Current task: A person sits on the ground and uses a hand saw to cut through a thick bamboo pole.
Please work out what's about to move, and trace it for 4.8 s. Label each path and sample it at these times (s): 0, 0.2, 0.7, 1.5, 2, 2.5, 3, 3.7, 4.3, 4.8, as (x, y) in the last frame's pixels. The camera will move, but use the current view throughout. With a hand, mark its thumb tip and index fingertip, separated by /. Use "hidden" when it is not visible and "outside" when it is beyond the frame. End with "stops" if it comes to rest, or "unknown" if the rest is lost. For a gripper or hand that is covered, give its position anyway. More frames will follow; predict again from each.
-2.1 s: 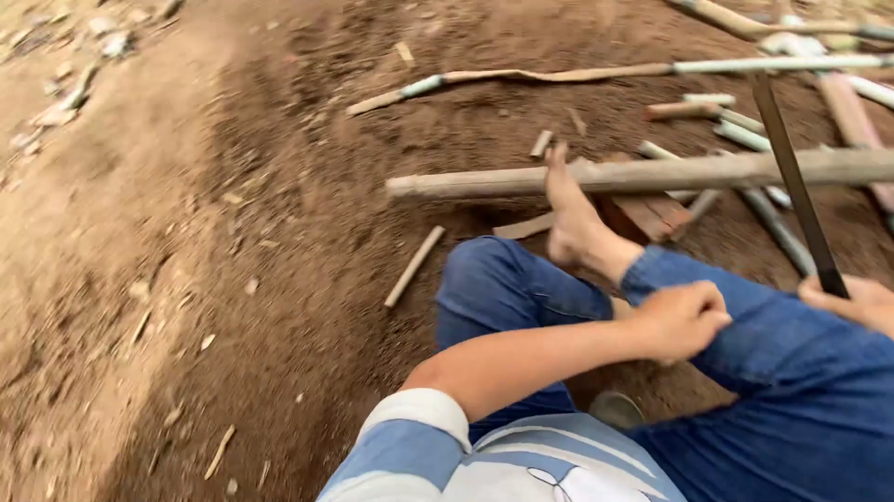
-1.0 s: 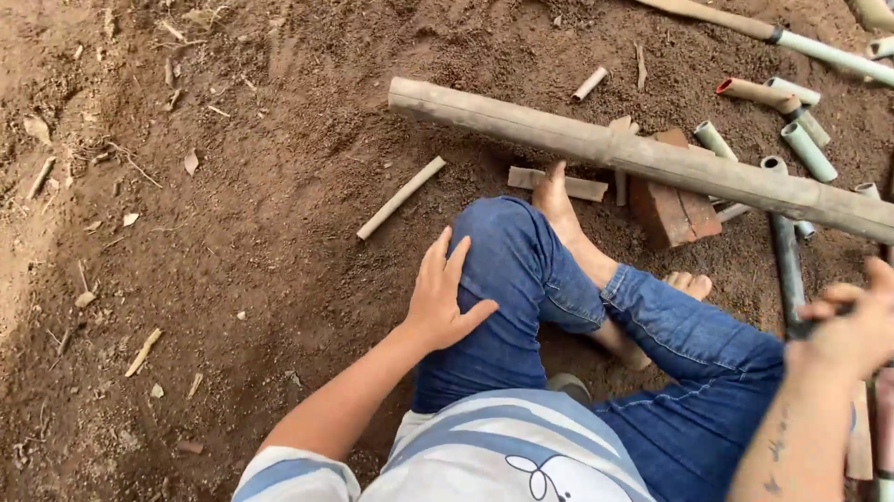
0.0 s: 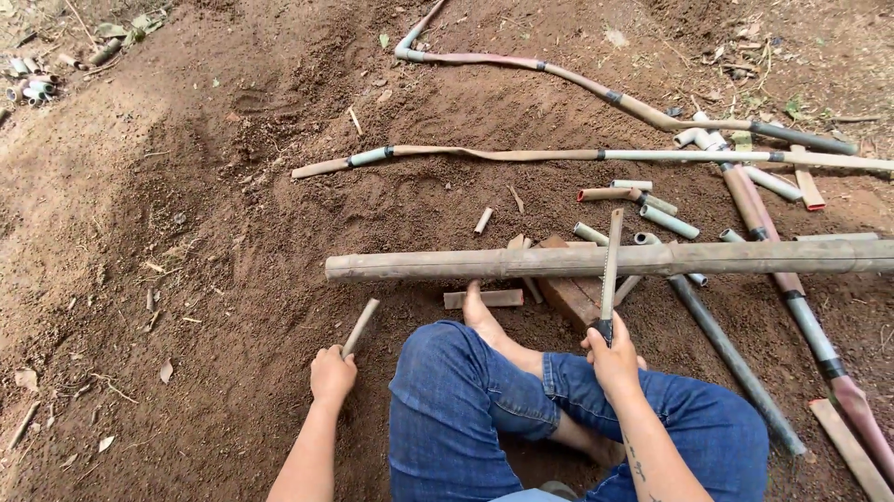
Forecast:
hand saw with black handle: (609, 283) (606, 286) (599, 297) (595, 288) (557, 288) (549, 285) (548, 279) (552, 278) (556, 287) (550, 275)
short thin beige pipe: (355, 336) (327, 318) (463, 235) (552, 256) (539, 273) (538, 261) (543, 258) (547, 258) (546, 268) (548, 265)
left hand: (352, 356)/(342, 350) (335, 339)/(326, 333) (454, 255)/(453, 255) (525, 266)/(515, 289) (526, 282)/(516, 289) (532, 270)/(515, 272) (530, 268)/(514, 273) (531, 256)/(515, 264) (531, 261)/(516, 261) (536, 256)/(523, 262)
right hand: (590, 330)/(608, 312) (591, 336)/(608, 316) (590, 348)/(610, 322) (597, 340)/(610, 311) (580, 351)/(579, 316) (571, 351)/(570, 316) (571, 344)/(569, 307) (573, 351)/(573, 313) (571, 355)/(573, 317) (568, 344)/(569, 306)

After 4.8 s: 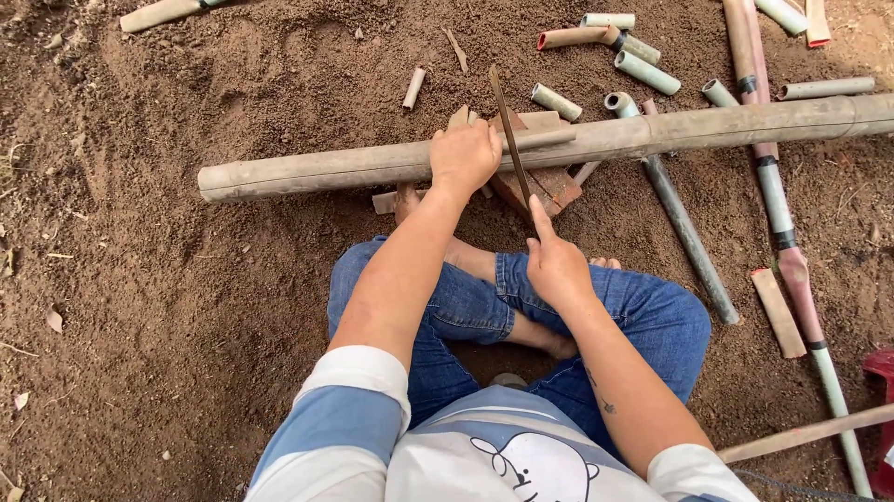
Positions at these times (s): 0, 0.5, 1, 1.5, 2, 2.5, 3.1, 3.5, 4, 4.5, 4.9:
hand saw with black handle: (515, 158) (513, 166) (510, 175) (509, 164) (508, 161) (505, 151) (523, 154) (518, 157) (517, 151) (512, 144) (516, 167)
short thin beige pipe: (513, 144) (512, 144) (506, 146) (508, 144) (507, 146) (507, 147) (526, 132) (526, 159) (522, 155) stops
left hand: (498, 129)/(481, 136) (495, 131)/(480, 140) (492, 130)/(478, 144) (491, 130)/(477, 143) (492, 130)/(477, 143) (487, 133)/(473, 144) (496, 126)/(484, 137) (501, 145)/(488, 154) stops
right hand: (535, 241)/(538, 195) (534, 251)/(537, 207) (531, 253)/(531, 214) (530, 249)/(531, 206) (524, 243)/(527, 202) (518, 239)/(523, 194) (534, 237)/(539, 189) (527, 230)/(537, 177) (514, 226)/(534, 173) (508, 223)/(529, 173) (514, 250)/(534, 205)

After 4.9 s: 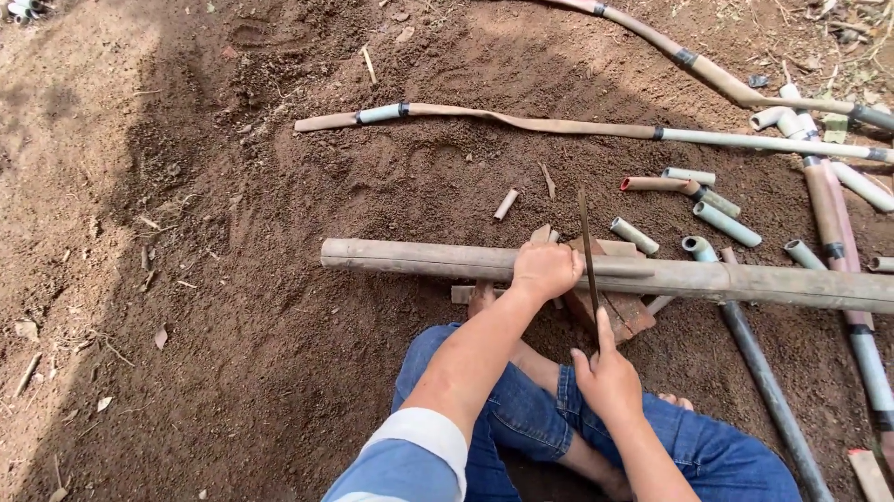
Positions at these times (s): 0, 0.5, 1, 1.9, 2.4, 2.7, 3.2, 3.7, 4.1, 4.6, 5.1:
hand saw with black handle: (591, 276) (590, 285) (590, 287) (585, 265) (585, 255) (583, 270) (581, 288) (580, 294) (581, 284) (583, 277) (586, 267)
right hand: (580, 352)/(605, 314) (579, 362)/(606, 323) (572, 371)/(601, 330) (567, 351)/(596, 309) (565, 341)/(596, 300) (566, 354)/(595, 314) (561, 366)/(591, 327) (554, 370)/(584, 332) (557, 369)/(593, 325) (557, 355)/(590, 313) (560, 344)/(594, 304)

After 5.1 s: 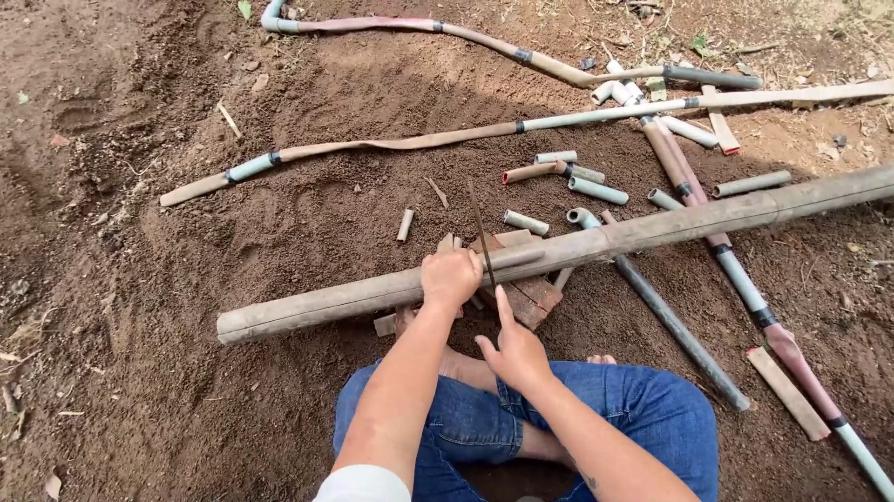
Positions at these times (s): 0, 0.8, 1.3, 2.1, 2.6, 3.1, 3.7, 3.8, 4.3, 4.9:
hand saw with black handle: (487, 258) (493, 275) (498, 239) (495, 265) (500, 267) (502, 277) (529, 292) (533, 282) (506, 276) (502, 278)
short thin beige pipe: (490, 264) (475, 273) (475, 273) (475, 273) (486, 259) (495, 262) (489, 248) stops
left hand: (475, 251)/(464, 263) (427, 257)/(432, 231) unknown
right hand: (485, 338)/(505, 290) (507, 355)/(515, 303) (477, 351)/(478, 328) (501, 348)/(514, 301) (505, 350)/(519, 296) (507, 359)/(522, 306) (537, 330)/(539, 304) (541, 326)/(542, 306) (529, 326)/(520, 307) (526, 332)/(519, 309)

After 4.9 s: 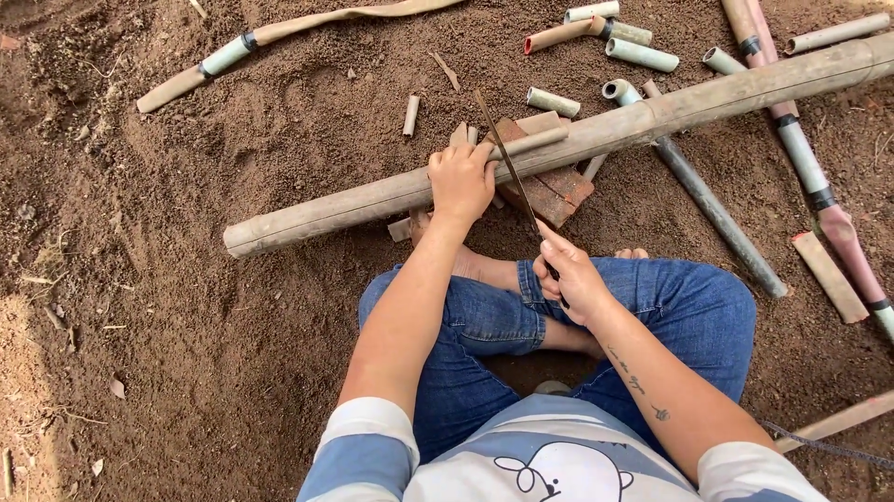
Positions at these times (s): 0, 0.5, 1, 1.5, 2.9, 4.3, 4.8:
hand saw with black handle: (517, 181) (508, 171) (511, 177) (512, 182) (509, 149) (506, 165) (511, 175)
right hand: (545, 241)/(537, 215) (536, 228)/(529, 204) (538, 236)/(532, 212) (539, 239)/(534, 217) (535, 208)/(529, 188) (531, 220)/(526, 197) (536, 232)/(531, 211)

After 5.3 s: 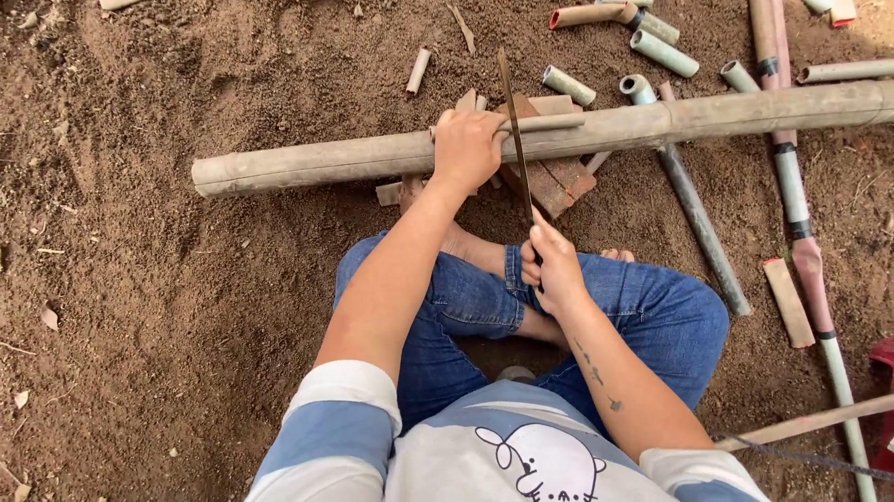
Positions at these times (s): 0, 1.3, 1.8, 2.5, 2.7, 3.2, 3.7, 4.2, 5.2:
hand saw with black handle: (521, 160) (513, 140) (516, 146) (510, 128) (518, 187) (514, 165) (513, 146) (518, 136) (517, 166)
right hand: (536, 221)/(531, 199) (527, 183)/(524, 163) (530, 203)/(525, 182) (521, 187)/(519, 165) (526, 234)/(522, 209) (524, 220)/(521, 194) (522, 206)/(519, 181) (527, 196)/(525, 173) (523, 224)/(520, 199)

